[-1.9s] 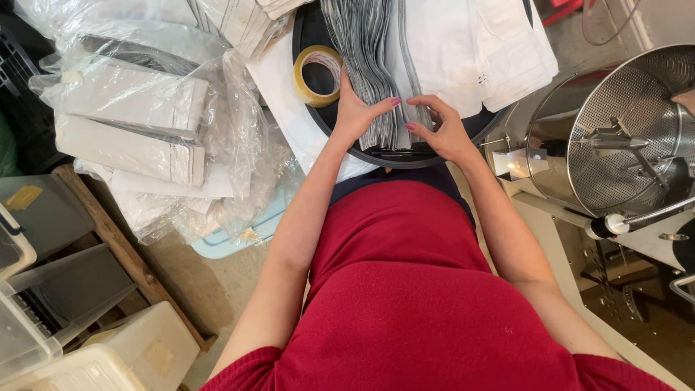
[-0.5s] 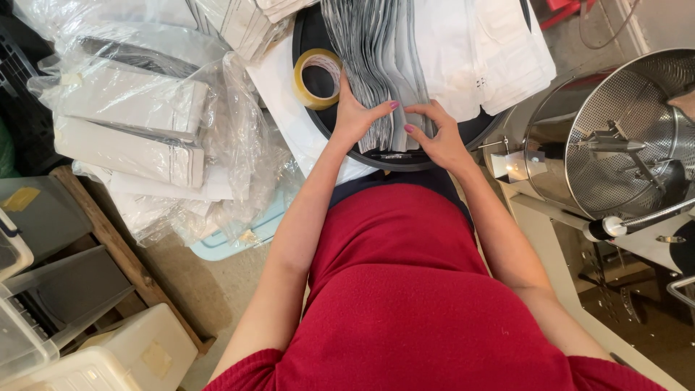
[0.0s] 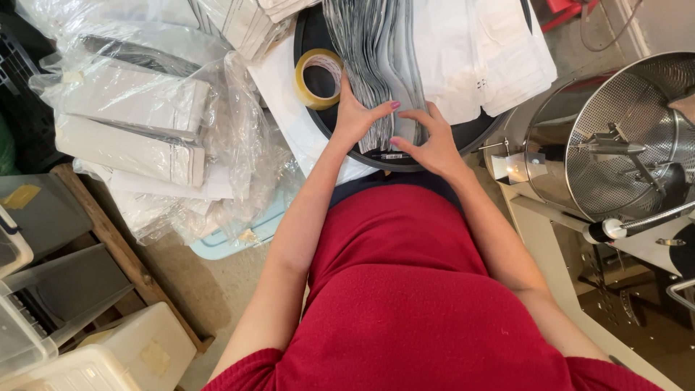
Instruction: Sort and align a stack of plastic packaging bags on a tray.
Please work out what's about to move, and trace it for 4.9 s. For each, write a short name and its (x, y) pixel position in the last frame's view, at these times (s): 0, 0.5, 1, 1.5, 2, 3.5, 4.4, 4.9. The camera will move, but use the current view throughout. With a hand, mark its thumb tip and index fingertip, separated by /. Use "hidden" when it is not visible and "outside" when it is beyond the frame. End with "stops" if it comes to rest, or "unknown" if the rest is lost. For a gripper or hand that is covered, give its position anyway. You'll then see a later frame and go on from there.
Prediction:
right hand: (392, 140)/(397, 116) (395, 145)/(399, 115) (405, 142)/(401, 114) (414, 141)/(404, 111) (417, 129)/(400, 112) (400, 120)/(406, 109) (408, 115)/(403, 110) (392, 116)/(396, 111)

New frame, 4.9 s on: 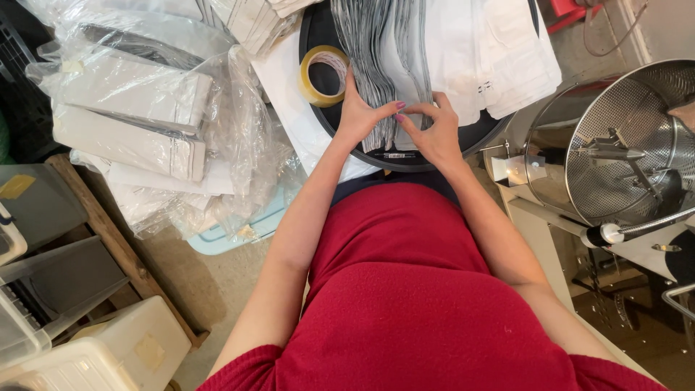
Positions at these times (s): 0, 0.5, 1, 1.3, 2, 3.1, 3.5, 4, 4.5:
thin bundle of white packaging bags: (414, 65) (412, 65) (418, 64) (418, 65) (420, 54) (398, 48) (404, 46) (422, 35) (412, 14)
left hand: (401, 101)/(350, 63) (402, 102)/(349, 63) (401, 102)/(349, 64) (401, 101)/(348, 62) (401, 102)/(348, 63) (396, 100)/(349, 67) (392, 100)/(345, 68) (388, 104)/(343, 75) (386, 106)/(344, 74)
right hand: (399, 116)/(402, 111) (407, 115)/(400, 112) (420, 113)/(412, 111) (419, 112)/(414, 111) (436, 108)/(424, 88) (402, 103)/(388, 71) (409, 101)/(401, 78) (432, 80)/(421, 60) (432, 56)/(413, 33)

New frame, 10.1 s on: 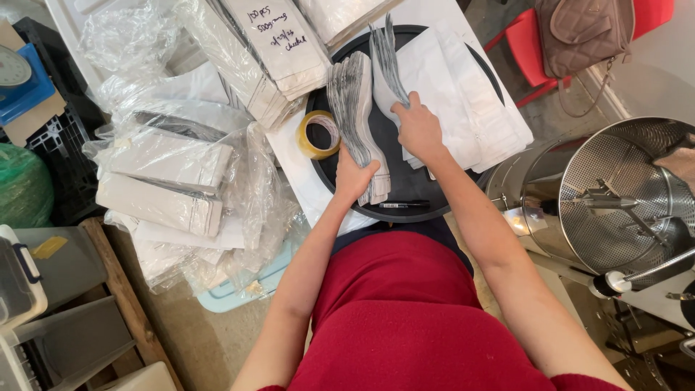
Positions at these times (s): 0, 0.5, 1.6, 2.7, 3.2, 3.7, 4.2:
thin bundle of white packaging bags: (393, 91) (394, 91) (394, 88) (400, 101) (397, 105) (402, 106) (404, 110)
right hand: (406, 125)/(397, 113) (407, 125)/(398, 114) (408, 122)/(398, 112) (404, 125)/(425, 86) (397, 126)/(407, 114) (402, 128)/(417, 117) (410, 132)/(419, 119)

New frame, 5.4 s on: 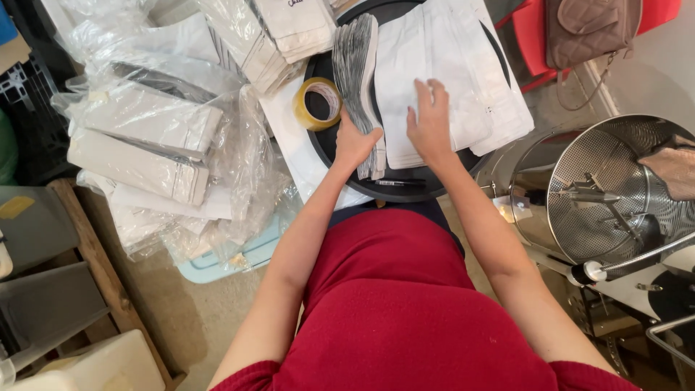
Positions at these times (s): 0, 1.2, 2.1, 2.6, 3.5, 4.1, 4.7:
right hand: (414, 104)/(416, 77) (384, 127)/(383, 122) (387, 127)/(393, 121) (395, 123)/(399, 108) (394, 132)/(392, 128) (384, 133)/(398, 124) (388, 131)/(399, 121)

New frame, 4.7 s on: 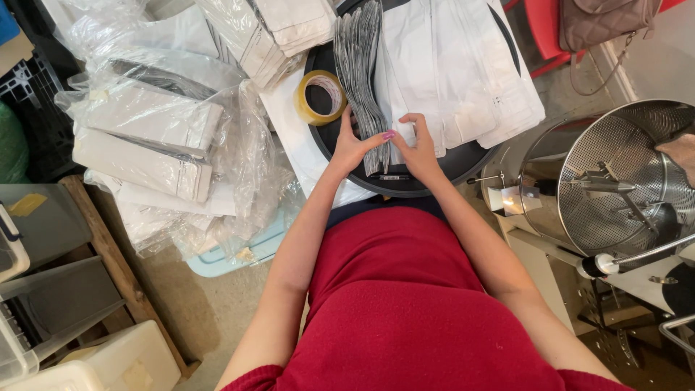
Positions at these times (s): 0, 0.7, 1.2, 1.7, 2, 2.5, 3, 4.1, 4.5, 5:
right hand: (392, 127)/(404, 116) (392, 129)/(404, 118) (415, 129)/(408, 119) (405, 124)/(407, 118) (407, 122)/(392, 116) (387, 126)/(394, 113) (387, 124)/(395, 113) (394, 127)/(395, 115) (411, 123)/(416, 100) (410, 121)/(402, 120)

